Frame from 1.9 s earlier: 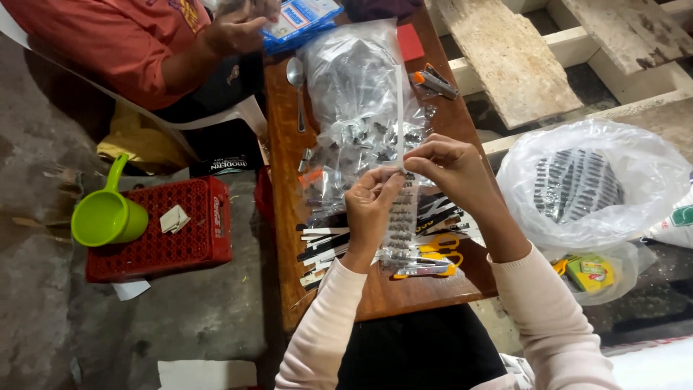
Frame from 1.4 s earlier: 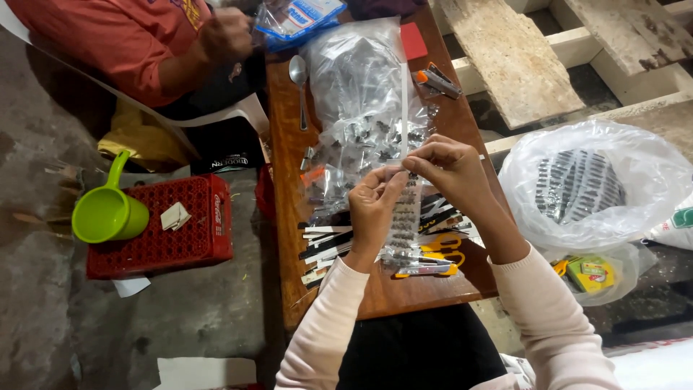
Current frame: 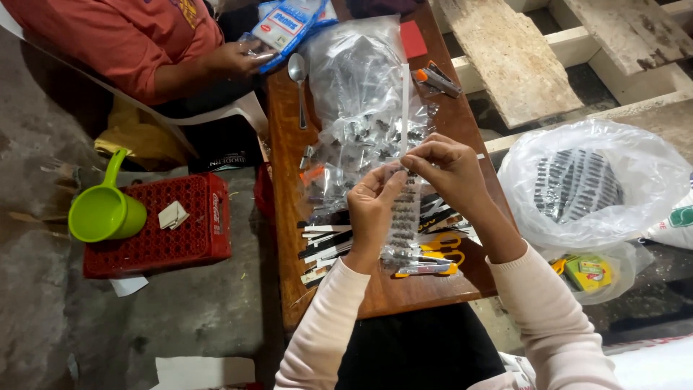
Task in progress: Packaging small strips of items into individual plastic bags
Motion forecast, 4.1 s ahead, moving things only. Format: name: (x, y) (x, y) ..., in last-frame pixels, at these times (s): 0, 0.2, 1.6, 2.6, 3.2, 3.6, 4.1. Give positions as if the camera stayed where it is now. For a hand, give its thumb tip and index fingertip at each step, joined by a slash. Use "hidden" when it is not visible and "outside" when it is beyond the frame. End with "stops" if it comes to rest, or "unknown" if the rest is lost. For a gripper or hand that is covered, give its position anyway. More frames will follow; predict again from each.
paper strip with attached clear sachets: (405, 195) (406, 195) (403, 191) (382, 204) (409, 194) (409, 198) (410, 208)
yellow-tipped stapler: (426, 270) (426, 270) (426, 270) (478, 237) (454, 153) (450, 164) (435, 174)
left hand: (407, 171)/(403, 163) (408, 173)/(405, 168) (403, 173)/(401, 165) (371, 166)/(375, 168) (405, 173)/(404, 165) (412, 177)/(408, 169) (411, 182)/(411, 173)
right hand: (404, 160)/(405, 156) (404, 160)/(405, 158) (433, 168)/(430, 156) (454, 242)/(463, 214) (434, 176)/(431, 140) (422, 194)/(422, 149) (409, 203)/(419, 169)

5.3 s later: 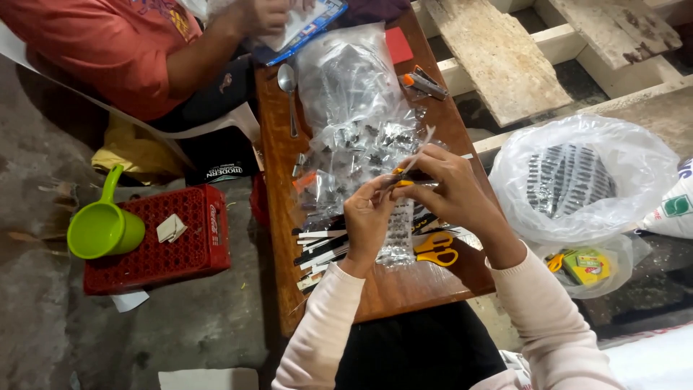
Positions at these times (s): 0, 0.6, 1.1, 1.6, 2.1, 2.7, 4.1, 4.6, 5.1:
paper strip with attached clear sachets: (397, 212) (386, 195) (354, 203) (379, 200) (379, 195) (380, 192) (405, 207) (407, 206) (404, 210)
yellow-tipped stapler: (415, 178) (406, 277) (417, 272) stops
small clear sachet of dark bits: hidden hidden hidden (438, 167) (417, 173) (413, 161) (404, 178) (406, 178) (400, 185)
left hand: (405, 188)/(399, 178) (382, 174)/(381, 170) (348, 185)/(349, 186) (373, 189)/(379, 183) (374, 183)/(381, 180) (373, 182)/(379, 177) (405, 187)/(402, 182) (382, 188)/(395, 182) (400, 185)/(399, 182)
right hand: (393, 194)/(398, 171) (404, 288)/(396, 261) (437, 210)/(426, 198) (436, 160)/(437, 147) (416, 182)/(409, 156) (422, 163)/(415, 154) (403, 165)/(409, 160) (403, 167)/(416, 157) (396, 174)/(407, 163)

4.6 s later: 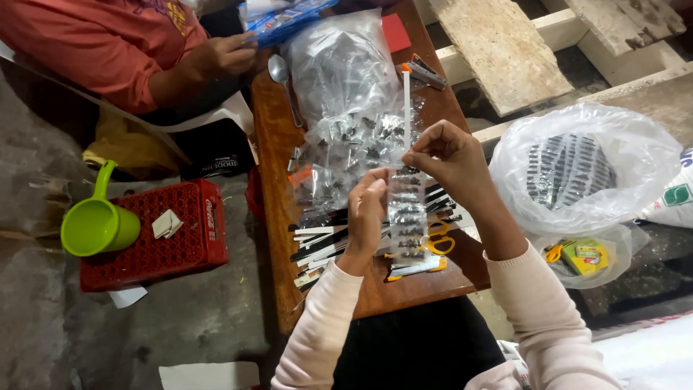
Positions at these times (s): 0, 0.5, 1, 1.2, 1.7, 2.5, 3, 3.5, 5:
paper strip with attached clear sachets: (407, 198) (404, 203) (405, 203) (404, 203) (405, 203) (401, 197) (382, 195) (410, 231) (407, 213)
yellow-tipped stapler: (417, 266) (417, 266) (417, 266) (417, 266) (417, 266) (417, 266) (414, 272) hidden (426, 180)
left hand: (381, 181)/(394, 174) (400, 177)/(398, 173) (401, 174)/(401, 172) (402, 174)/(402, 173) (403, 176)/(401, 172) (399, 175)/(398, 170) (369, 182)/(372, 177) (398, 222)/(398, 218) (406, 185)/(405, 178)
right hand: (403, 159)/(415, 148) (395, 166)/(407, 154) (397, 169)/(405, 151) (397, 169)/(405, 151) (397, 168)/(405, 152) (411, 163)/(413, 161) (418, 283)/(415, 255) (421, 267)/(421, 268) (408, 206)/(410, 174)

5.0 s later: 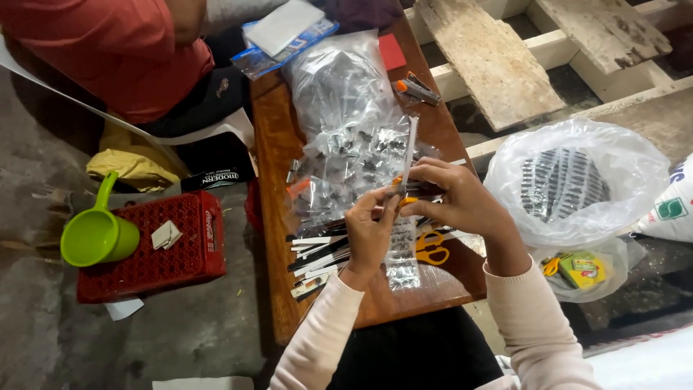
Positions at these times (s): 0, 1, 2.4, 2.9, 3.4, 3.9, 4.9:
paper strip with attached clear sachets: (401, 223) (401, 225) (370, 224) (393, 225) (401, 231) (401, 230) (397, 223)
yellow-tipped stapler: (418, 191) (416, 192) (433, 276) stops
small clear sachet of dark bits: hidden hidden (426, 153) (423, 177) (410, 181) (402, 192) (411, 174)
left hand: (399, 196)/(398, 190) (399, 194)/(398, 187) (367, 206)/(370, 205) (381, 200)/(381, 198) (393, 197)/(395, 196) (386, 197)/(388, 195) (385, 192)/(385, 190)
right hand: (401, 216)/(402, 186) (398, 209)/(408, 191) (423, 156)/(425, 142) (435, 158)/(426, 155) (419, 170)/(413, 164) (401, 196)/(398, 188) (421, 163)/(416, 155)

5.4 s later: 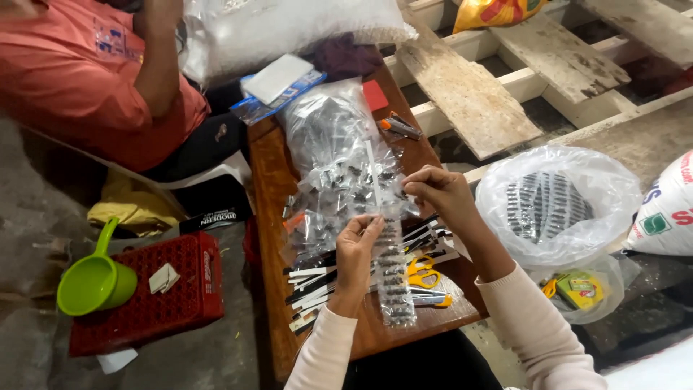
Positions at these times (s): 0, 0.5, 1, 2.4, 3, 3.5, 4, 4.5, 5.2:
paper strip with attached clear sachets: (390, 249) (392, 250) (395, 251) (406, 266) (414, 267) (411, 264) (401, 261) stops
small clear sachet of dark bits: (402, 200) (392, 210) (393, 215) (399, 222) (408, 223) (404, 221) (394, 223) stops
left hand: (383, 216)/(383, 219) (390, 220)/(389, 218) (394, 224)/(393, 220) (398, 227)/(398, 226) (405, 231)/(400, 235) (405, 226)/(401, 234) (402, 226)/(400, 225) (396, 227)/(395, 224) (393, 224)/(392, 222)
right hand: (406, 189)/(406, 185) (394, 205)/(398, 197) (392, 208)/(395, 200) (395, 222)/(399, 207) (402, 220)/(411, 211) (398, 218)/(402, 206) (390, 219)/(394, 203) (390, 218)/(394, 201) (402, 213)/(403, 194)

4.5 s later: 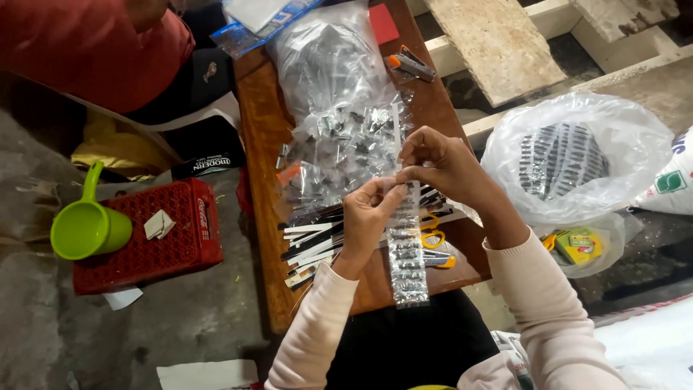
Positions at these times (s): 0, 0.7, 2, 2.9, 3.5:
yellow-tipped stapler: (433, 260) (433, 260) (489, 190) (437, 179) (428, 190)
right hand: (398, 177)/(403, 157) (411, 171)/(413, 148) (461, 218)/(471, 172) (423, 206)/(416, 161) (408, 213)/(407, 181)

